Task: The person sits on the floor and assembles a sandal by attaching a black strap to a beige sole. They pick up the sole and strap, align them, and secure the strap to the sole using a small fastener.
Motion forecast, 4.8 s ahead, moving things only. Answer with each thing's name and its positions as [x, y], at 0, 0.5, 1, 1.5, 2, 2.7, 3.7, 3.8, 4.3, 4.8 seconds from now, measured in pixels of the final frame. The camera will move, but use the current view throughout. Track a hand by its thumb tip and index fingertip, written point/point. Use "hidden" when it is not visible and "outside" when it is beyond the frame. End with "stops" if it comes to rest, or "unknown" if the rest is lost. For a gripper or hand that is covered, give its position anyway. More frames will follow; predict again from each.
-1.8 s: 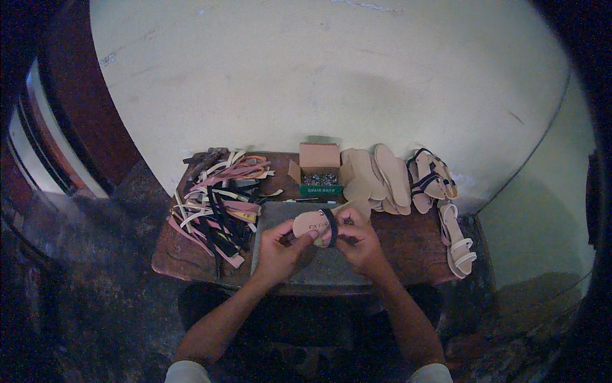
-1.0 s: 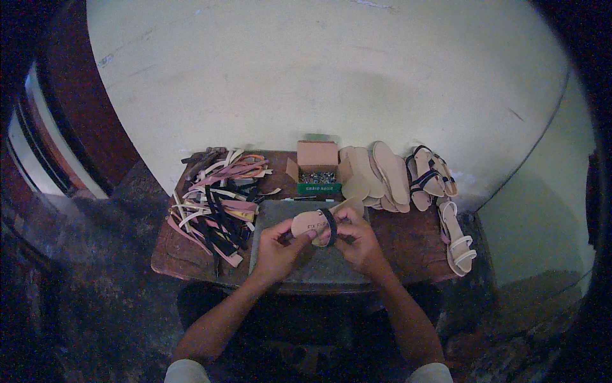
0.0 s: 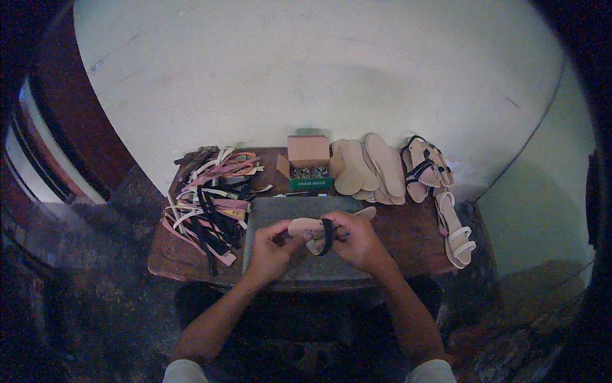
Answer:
beige sandal sole: [331, 226] [333, 229] [333, 230] [332, 230] [331, 230] [331, 230] [330, 228] [332, 227] [328, 218] [331, 192]
short black heel strap: [329, 235] [331, 239] [331, 240] [329, 240] [327, 241] [326, 241] [327, 237] [327, 237] [314, 222] [304, 216]
left hand: [308, 238]/[307, 227] [308, 238]/[307, 230] [310, 240]/[308, 232] [308, 240]/[307, 231] [307, 238]/[308, 231] [307, 240]/[307, 231] [307, 237]/[305, 230] [309, 237]/[307, 229] [299, 226]/[298, 219] [301, 226]/[296, 216]
right hand: [327, 243]/[322, 222] [327, 245]/[321, 229] [318, 245]/[321, 230] [317, 246]/[321, 232] [317, 247]/[320, 232] [314, 245]/[322, 232] [323, 242]/[322, 231] [324, 240]/[322, 229] [322, 232]/[320, 207] [319, 224]/[315, 223]

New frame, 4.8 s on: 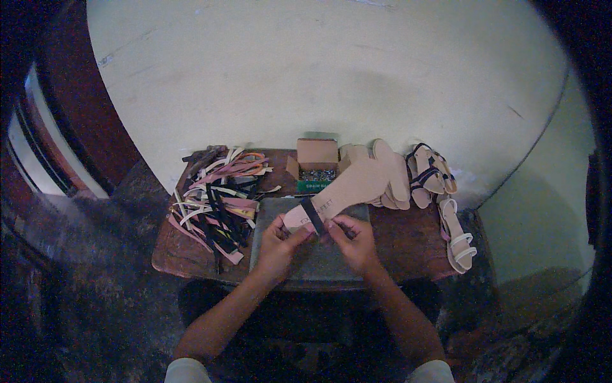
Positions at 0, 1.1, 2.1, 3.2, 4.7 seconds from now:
beige sandal sole: [340, 194] [350, 204] [306, 213] [307, 220] [307, 220]
short black heel strap: [314, 216] [310, 228] [307, 222] [310, 240] [310, 240]
left hand: [310, 227]/[305, 217] [312, 239]/[308, 227] [310, 240]/[291, 247] [211, 237]/[205, 238] [271, 210]/[272, 205]
right hand: [327, 226]/[323, 224] [322, 235]/[320, 232] [324, 232]/[325, 225] [269, 278]/[265, 269] [351, 208]/[349, 205]

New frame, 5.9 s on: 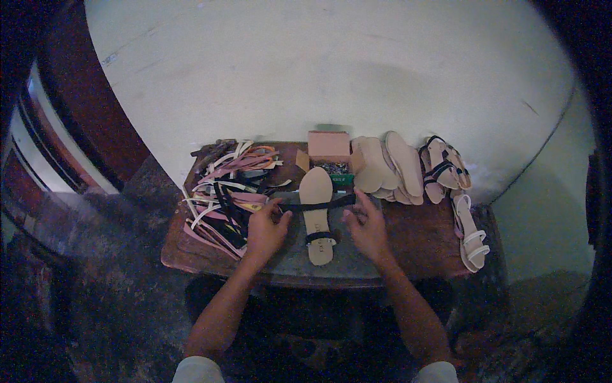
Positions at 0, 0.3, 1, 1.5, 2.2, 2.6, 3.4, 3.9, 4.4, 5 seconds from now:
short black heel strap: [319, 236] [319, 236] [319, 236] [319, 236] [319, 236] [319, 237] [328, 248] [325, 249] [323, 253] [322, 254]
long black strap: [317, 206] [319, 201] [320, 225] [320, 209] [315, 195] [315, 193] [326, 191] [323, 194] [320, 196] [319, 198]
left hand: [289, 214]/[280, 200] [286, 203]/[284, 196] [295, 207]/[298, 206] [302, 221]/[302, 206] [289, 203]/[289, 191] [296, 204]/[295, 193] [305, 207]/[308, 198] [304, 209]/[301, 201] [309, 211]/[305, 204] [308, 213]/[303, 204]
right hand: [346, 212]/[356, 190] [359, 201]/[361, 192] [341, 219]/[349, 192] [348, 217]/[349, 200] [339, 201]/[340, 192] [330, 204]/[333, 194] [337, 205]/[343, 197] [332, 207]/[340, 201] stops

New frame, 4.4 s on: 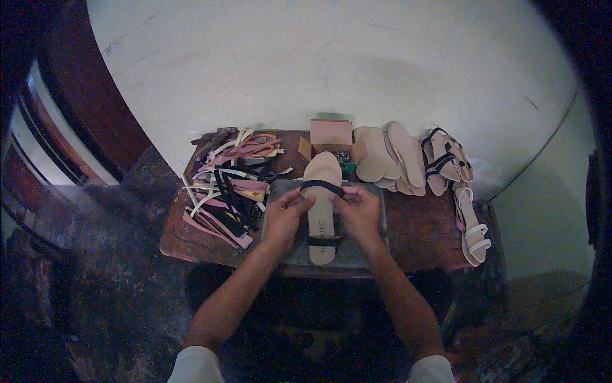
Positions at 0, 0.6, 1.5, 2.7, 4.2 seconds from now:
short black heel strap: [324, 242] [323, 242] [323, 237] [317, 243] [311, 242]

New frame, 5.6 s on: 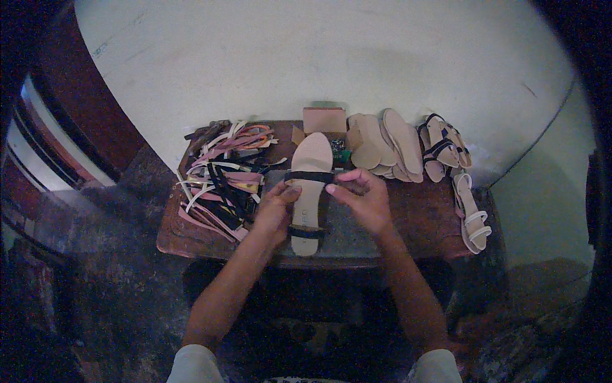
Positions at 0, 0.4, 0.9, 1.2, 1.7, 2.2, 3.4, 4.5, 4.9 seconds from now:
beige sandal sole: [309, 193] [303, 193] [309, 201] [310, 201] [311, 202] [314, 204] [318, 204] [328, 215] [327, 215]
short black heel strap: [306, 234] [303, 229] [305, 236] [304, 237] [305, 238] [305, 240] [308, 241] [310, 251] [309, 251]
long black strap: [310, 176] [303, 164] [313, 165] [314, 166] [315, 165] [322, 166] [324, 177] [349, 199] [348, 193]
left hand: [297, 188]/[301, 182] [293, 187]/[296, 180] [301, 194]/[302, 188] [301, 193]/[303, 186] [303, 194]/[304, 188] [307, 195]/[309, 189] [310, 196]/[310, 190] [324, 202]/[321, 195] [321, 207]/[315, 196]
right hand: [334, 188]/[340, 177] [360, 184]/[360, 178] [357, 198]/[355, 190] [356, 192]/[356, 186] [358, 197]/[357, 192] [345, 194]/[345, 185] [326, 204]/[329, 199] [327, 203]/[321, 186] [328, 200]/[329, 194]

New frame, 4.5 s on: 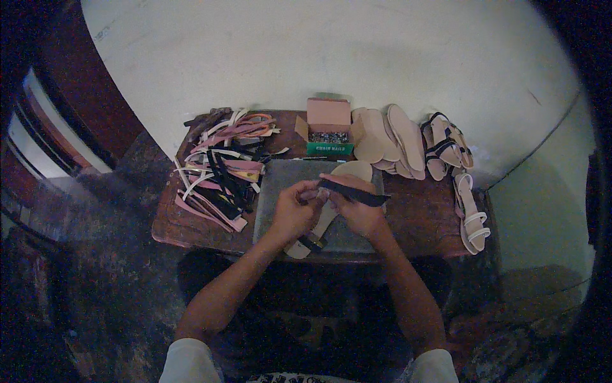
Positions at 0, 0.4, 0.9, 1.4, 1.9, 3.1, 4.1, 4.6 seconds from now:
long black strap: [352, 192] [351, 187] [352, 185] [353, 184] [355, 184] [355, 178] [366, 211] [363, 219]
left hand: [327, 194]/[323, 187] [323, 199]/[317, 188] [321, 201]/[317, 189] [322, 202]/[318, 189] [322, 201]/[319, 191] [327, 203]/[324, 194] stops
right hand: [330, 195]/[324, 178] [331, 192]/[332, 186] [331, 194]/[331, 188] [330, 196]/[331, 192] [333, 197]/[332, 189] [335, 200]/[333, 179] [335, 204]/[335, 191] [338, 199]/[336, 192]

